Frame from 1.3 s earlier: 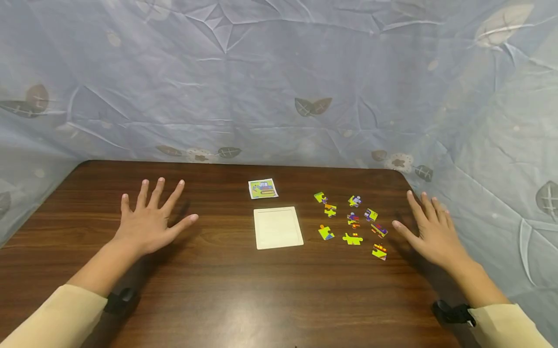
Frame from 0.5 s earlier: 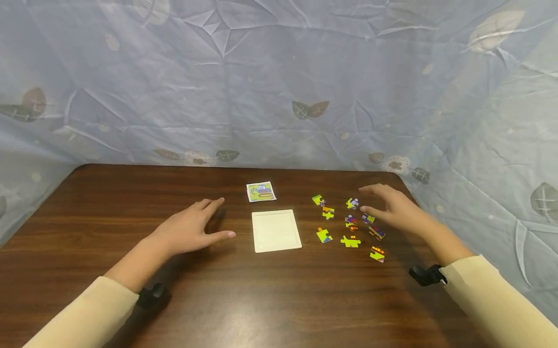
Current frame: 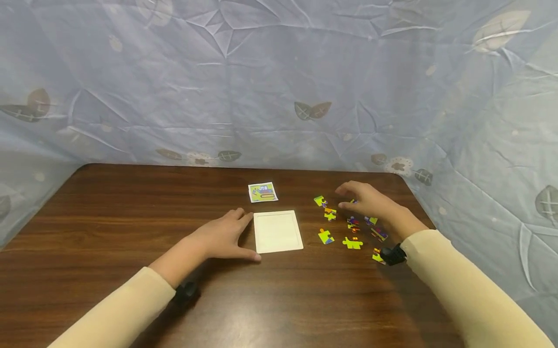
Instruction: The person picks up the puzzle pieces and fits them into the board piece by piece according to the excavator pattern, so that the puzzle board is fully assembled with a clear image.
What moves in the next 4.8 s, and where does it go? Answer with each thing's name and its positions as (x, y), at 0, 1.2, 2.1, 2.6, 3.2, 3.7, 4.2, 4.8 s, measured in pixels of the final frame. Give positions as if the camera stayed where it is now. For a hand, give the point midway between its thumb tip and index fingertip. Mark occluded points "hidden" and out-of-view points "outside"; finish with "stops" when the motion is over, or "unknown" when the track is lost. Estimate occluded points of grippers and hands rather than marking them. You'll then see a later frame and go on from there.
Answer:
green corner puzzle piece with purple tab: (320, 201) (320, 200) (320, 201) (304, 203) (273, 221) (265, 221) stops
right hand: (336, 199) (322, 200) (323, 203) (307, 205) (278, 219) (270, 221) stops

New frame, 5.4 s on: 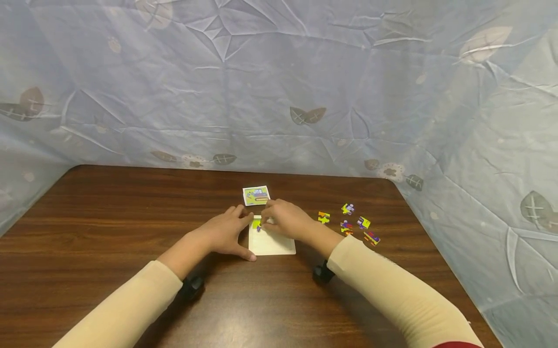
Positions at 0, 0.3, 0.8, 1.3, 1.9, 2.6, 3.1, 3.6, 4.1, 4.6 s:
green and blue edge puzzle piece: (348, 209) (348, 209) (348, 209) (348, 209) (348, 209) (346, 210) (347, 211) (347, 212) (334, 208) (297, 218)
right hand: (262, 227) (262, 227) (262, 227) (284, 215) (346, 204) (347, 209) (348, 212) (349, 212) (336, 211) (302, 219)

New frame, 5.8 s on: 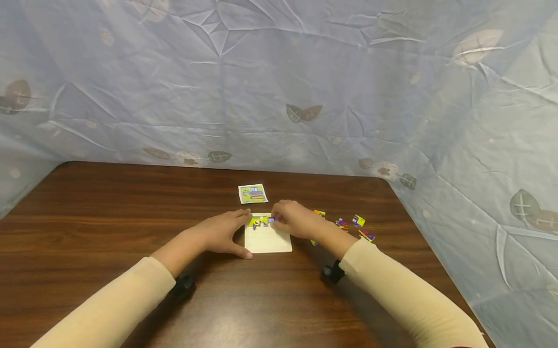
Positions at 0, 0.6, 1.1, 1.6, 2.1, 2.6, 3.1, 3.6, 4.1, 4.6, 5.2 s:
right hand: (271, 222) (268, 223) (268, 223) (268, 222) (268, 223) (267, 223) (299, 211) (345, 214) (359, 221) stops

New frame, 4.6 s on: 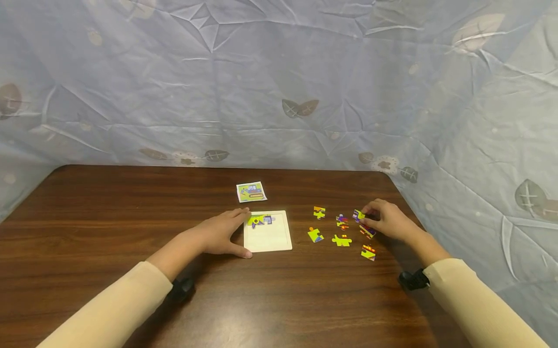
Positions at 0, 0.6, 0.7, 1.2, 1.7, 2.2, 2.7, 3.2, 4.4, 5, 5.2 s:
green and purple corner puzzle piece: (359, 216) (360, 215) (360, 214) (345, 208) (316, 214) (294, 218) (283, 219) (278, 219) stops
right hand: (361, 218) (362, 217) (361, 216) (347, 211) (318, 217) (297, 220) (284, 220) (281, 220) stops

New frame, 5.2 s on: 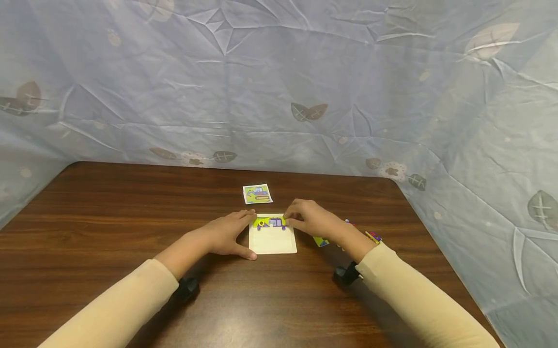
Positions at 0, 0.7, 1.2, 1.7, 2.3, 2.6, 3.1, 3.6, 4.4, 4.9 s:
green and orange edge puzzle piece: (325, 217) (325, 217) (325, 217) (325, 218) (324, 218) (323, 219) (321, 218) (318, 220) (285, 231) (271, 238)
right hand: (285, 221) (323, 211) (328, 220) (327, 220) (327, 220) (326, 219) (325, 221) (322, 223) (289, 230) (275, 237)

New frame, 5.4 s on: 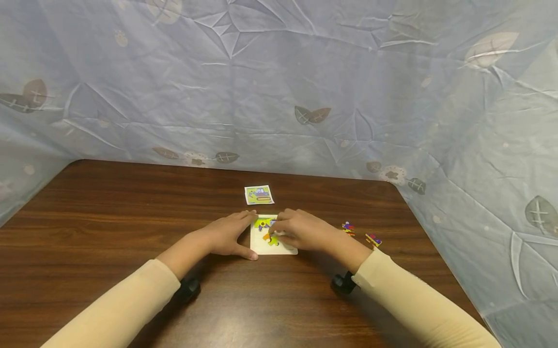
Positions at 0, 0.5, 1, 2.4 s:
green and orange edge puzzle piece: (271, 239) (270, 238) (269, 237) (261, 234)

